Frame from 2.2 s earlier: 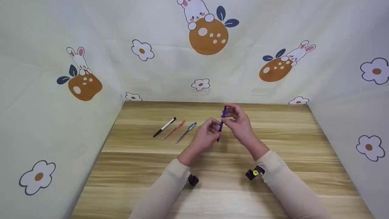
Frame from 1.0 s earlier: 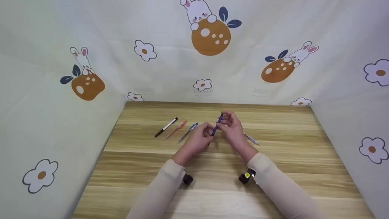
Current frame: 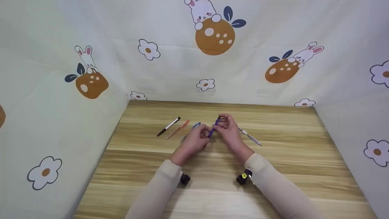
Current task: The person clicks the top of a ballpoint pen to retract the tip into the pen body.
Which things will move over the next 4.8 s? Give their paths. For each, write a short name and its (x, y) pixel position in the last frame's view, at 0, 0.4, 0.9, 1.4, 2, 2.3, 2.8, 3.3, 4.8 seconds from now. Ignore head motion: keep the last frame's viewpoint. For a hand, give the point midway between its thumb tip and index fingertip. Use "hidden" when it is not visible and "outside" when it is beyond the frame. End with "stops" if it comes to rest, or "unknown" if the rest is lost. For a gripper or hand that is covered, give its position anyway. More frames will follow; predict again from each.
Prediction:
purple pen with black ends: (212, 130) (210, 131) (208, 131) (204, 133) (202, 132) (202, 133) (201, 134) (200, 135) hidden
left hand: (207, 138) (205, 140) (203, 140) (199, 140) (196, 139) (196, 140) (195, 140) (195, 140) (210, 133)
right hand: (213, 123) (212, 125) (211, 125) (212, 125) (211, 125) (212, 125) (213, 126) (214, 125) (224, 127)

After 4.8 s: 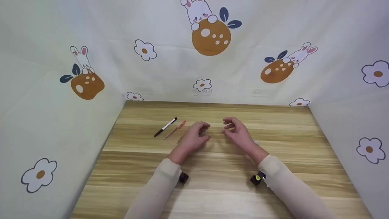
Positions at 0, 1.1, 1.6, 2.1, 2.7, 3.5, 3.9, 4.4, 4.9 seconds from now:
left hand: (207, 133) (219, 133) (225, 134) (230, 134) (231, 136) (230, 136) (229, 136) (229, 137) (226, 133)
right hand: (221, 127) (239, 130) (244, 133) (247, 134) (247, 135) (245, 139) (245, 139) (244, 139) (240, 136)

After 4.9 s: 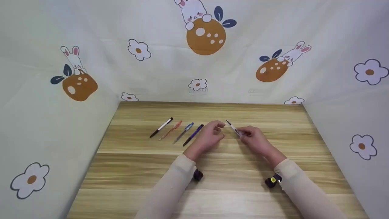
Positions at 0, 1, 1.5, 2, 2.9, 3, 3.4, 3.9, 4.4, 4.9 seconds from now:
clear gray pen with white label: (237, 131) (225, 132) (221, 131) (220, 130) stops
left hand: (222, 132) (217, 124) (218, 123) (219, 122) stops
right hand: (236, 135) (224, 138) (221, 139) (218, 140) stops

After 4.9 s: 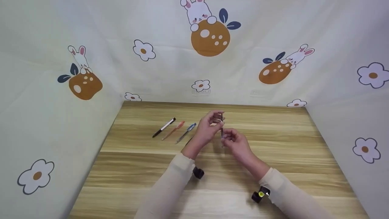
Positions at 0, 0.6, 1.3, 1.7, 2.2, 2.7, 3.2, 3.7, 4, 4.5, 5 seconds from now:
left hand: (222, 120) (220, 120) (215, 121) (212, 122) (207, 123) (205, 123) stops

